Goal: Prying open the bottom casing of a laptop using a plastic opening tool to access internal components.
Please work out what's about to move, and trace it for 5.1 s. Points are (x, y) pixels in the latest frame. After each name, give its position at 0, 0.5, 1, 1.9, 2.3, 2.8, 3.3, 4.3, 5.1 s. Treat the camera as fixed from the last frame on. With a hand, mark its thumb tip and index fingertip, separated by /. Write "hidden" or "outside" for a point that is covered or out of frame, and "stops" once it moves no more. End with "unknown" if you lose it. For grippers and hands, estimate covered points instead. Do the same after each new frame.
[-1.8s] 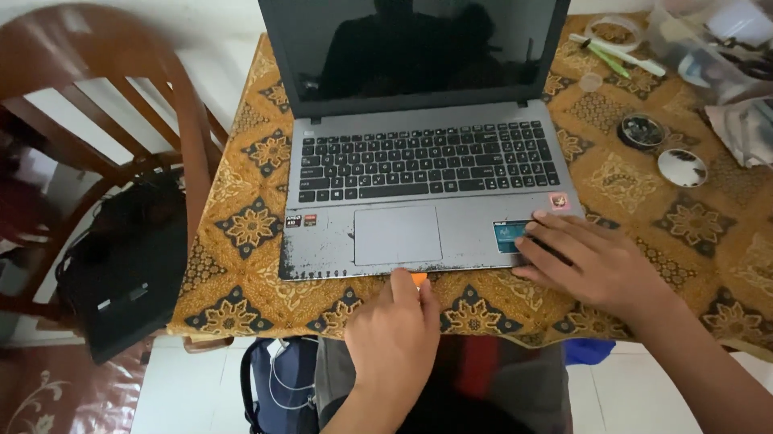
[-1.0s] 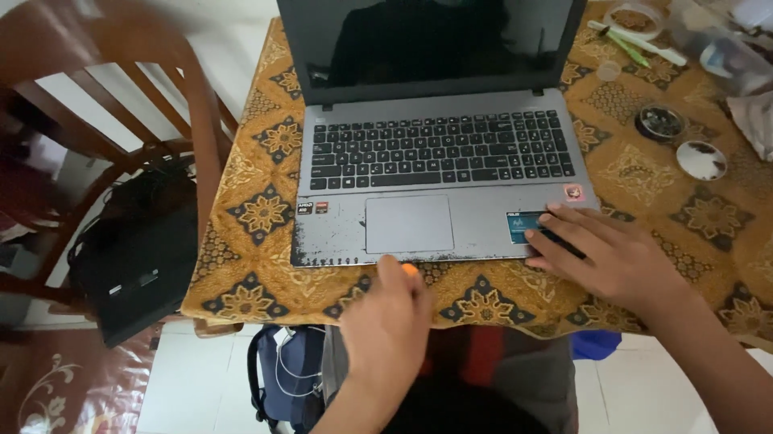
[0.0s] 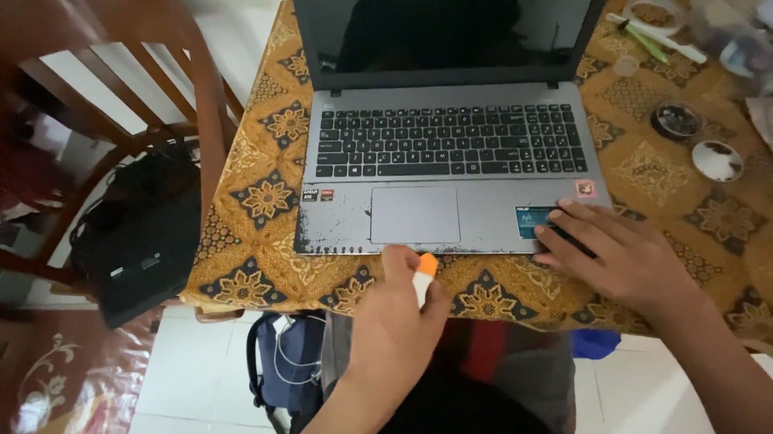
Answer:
white pry tool with orange tip: (423, 280) (428, 273) (418, 278) (424, 282) (435, 284) (449, 283) (452, 283) (412, 284) (369, 281)
left hand: (433, 290)/(416, 273) (412, 286)/(415, 292) (426, 290)/(418, 270) (429, 287)/(416, 290) (442, 287)/(429, 288) (459, 287)/(446, 289) (460, 284)/(448, 286) (420, 282)/(407, 291) (378, 277)/(368, 284)

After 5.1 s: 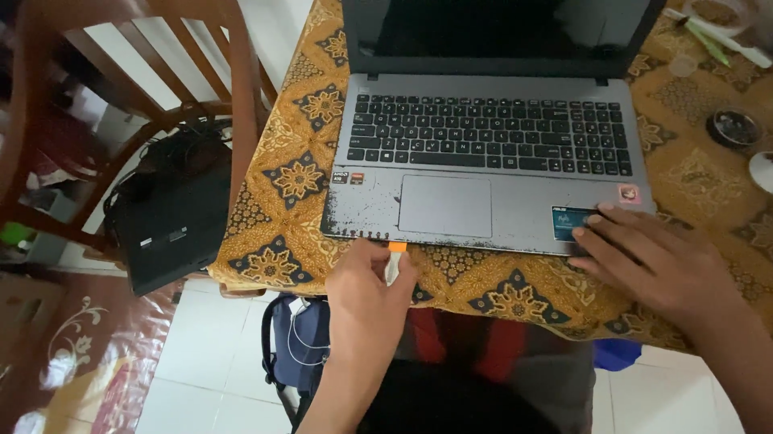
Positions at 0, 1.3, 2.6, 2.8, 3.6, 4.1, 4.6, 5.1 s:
white pry tool with orange tip: (394, 263) (293, 226) (300, 166) (302, 155) (321, 84) stops
left hand: (403, 260)/(393, 265) (305, 234)/(323, 204) (307, 171)/(327, 157) (311, 157)/(327, 146) (330, 84)/(348, 77) (331, 82)/(342, 72) stops
right hand: (584, 265)/(581, 235) (594, 274)/(593, 213) (307, 233)/(315, 223) (299, 228)/(313, 223) (305, 230)/(310, 225) (302, 225)/(316, 225) (305, 221)/(311, 224) (302, 225)/(309, 222)

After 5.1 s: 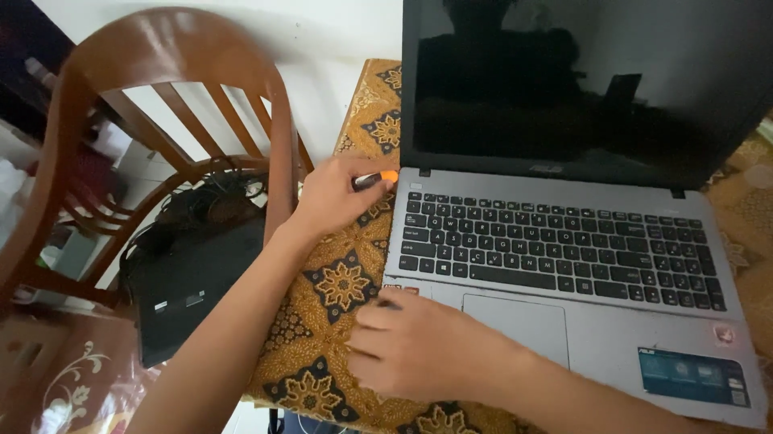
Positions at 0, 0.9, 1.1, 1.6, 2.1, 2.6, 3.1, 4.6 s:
white pry tool with orange tip: (376, 180) (374, 181) (374, 183) (376, 187) (373, 209) (368, 247) (360, 295) (380, 186)
left hand: (389, 178)/(397, 170) (384, 185)/(395, 166) (382, 185)/(395, 164) (387, 187)/(396, 176) (386, 211)/(395, 207) (383, 267)/(385, 256) (377, 303)/(384, 289) (394, 188)/(401, 178)
right hand: (357, 364)/(364, 358) (442, 181)/(456, 173) (451, 191)/(458, 182) (653, 253)/(665, 221) (708, 257)/(701, 271) (714, 267)/(702, 278) (716, 268)/(701, 270) (727, 271)/(726, 259)

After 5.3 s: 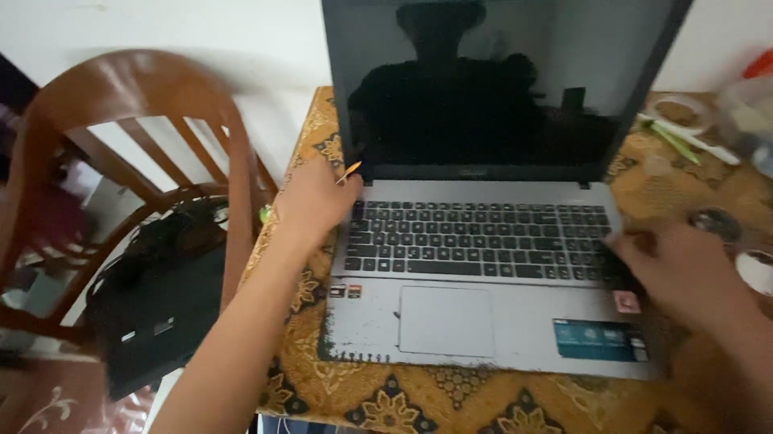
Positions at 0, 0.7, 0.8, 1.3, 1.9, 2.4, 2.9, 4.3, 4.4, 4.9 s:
white pry tool with orange tip: (348, 172) (352, 189) (355, 192) (355, 192) (357, 189) (376, 193) (391, 185) (481, 188) (481, 187) (340, 166)
left hand: (356, 177)/(333, 197) (361, 192)/(343, 195) (363, 194)/(343, 197) (368, 190)/(345, 190) (368, 190)/(348, 183) (387, 198)/(373, 179) (396, 190)/(388, 181) (485, 198)/(460, 181) (484, 198)/(461, 183) (346, 168)/(346, 184)
right hand: (613, 238)/(626, 258) (628, 322)/(654, 353) (641, 317)/(657, 339) (649, 317)/(661, 338) (654, 318)/(670, 346) (652, 315)/(672, 335) (625, 259)/(645, 299) (603, 193)/(620, 191) (604, 194)/(618, 193) (608, 194)/(612, 192)

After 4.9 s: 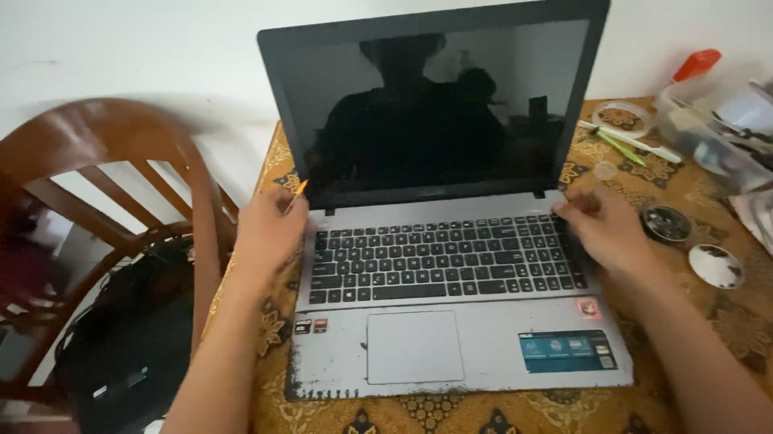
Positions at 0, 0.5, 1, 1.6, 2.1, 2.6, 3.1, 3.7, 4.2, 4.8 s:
white pry tool with orange tip: (296, 197) (289, 234) (250, 314) (244, 359) (265, 321) (268, 295) (276, 251) (271, 269) (280, 238) (286, 221)
left hand: (301, 199)/(304, 214) (282, 232)/(282, 250) (253, 315)/(267, 315) (247, 359)/(260, 358) (265, 326)/(283, 314) (273, 298)/(297, 290) (277, 251)/(301, 245) (278, 274)/(300, 262) (284, 241)/(304, 229) (287, 223)/(310, 204)
right hand: (558, 203)/(563, 200) (564, 207)/(567, 202) (371, 414)/(349, 358) (351, 397)/(335, 365) (349, 387)/(350, 379) (345, 384)/(351, 382) (346, 385)/(350, 385) (347, 388)/(350, 389) (348, 389)/(349, 389) (347, 394)/(350, 398)

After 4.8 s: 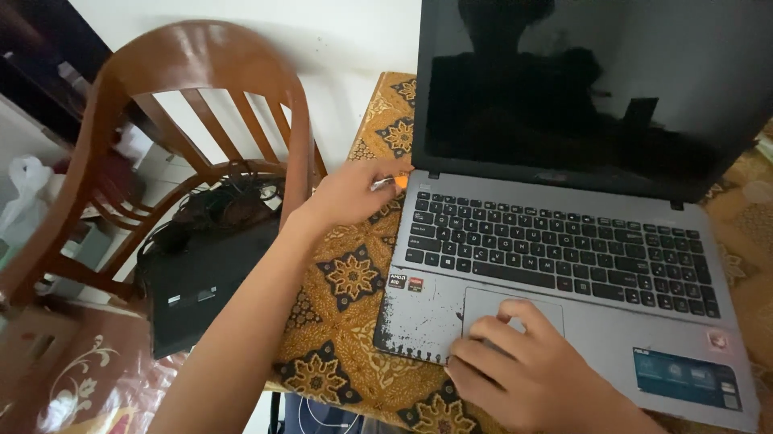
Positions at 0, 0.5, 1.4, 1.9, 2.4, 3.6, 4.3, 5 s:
white pry tool with orange tip: (390, 182) (391, 152) (401, 168) (388, 162) (390, 166) (387, 163) (399, 166) (567, 355)
gray ASUS laptop: (552, 215) (552, 215) (552, 215) (552, 215) (552, 215) (554, 214) (560, 217) (583, 224)
left hand: (393, 184)/(416, 170) (402, 166)/(394, 175) (411, 180)/(387, 197) (413, 181)/(410, 184) (411, 183)/(411, 190) (412, 181)/(409, 184) (414, 168)/(394, 203) (549, 341)/(563, 323)
right hand: (449, 370)/(451, 375) (454, 362)/(466, 366) (455, 370)/(469, 376) (454, 360)/(473, 376) (461, 382)/(482, 347) (550, 180)/(539, 181) (718, 227)/(706, 220) (583, 346)/(571, 342)

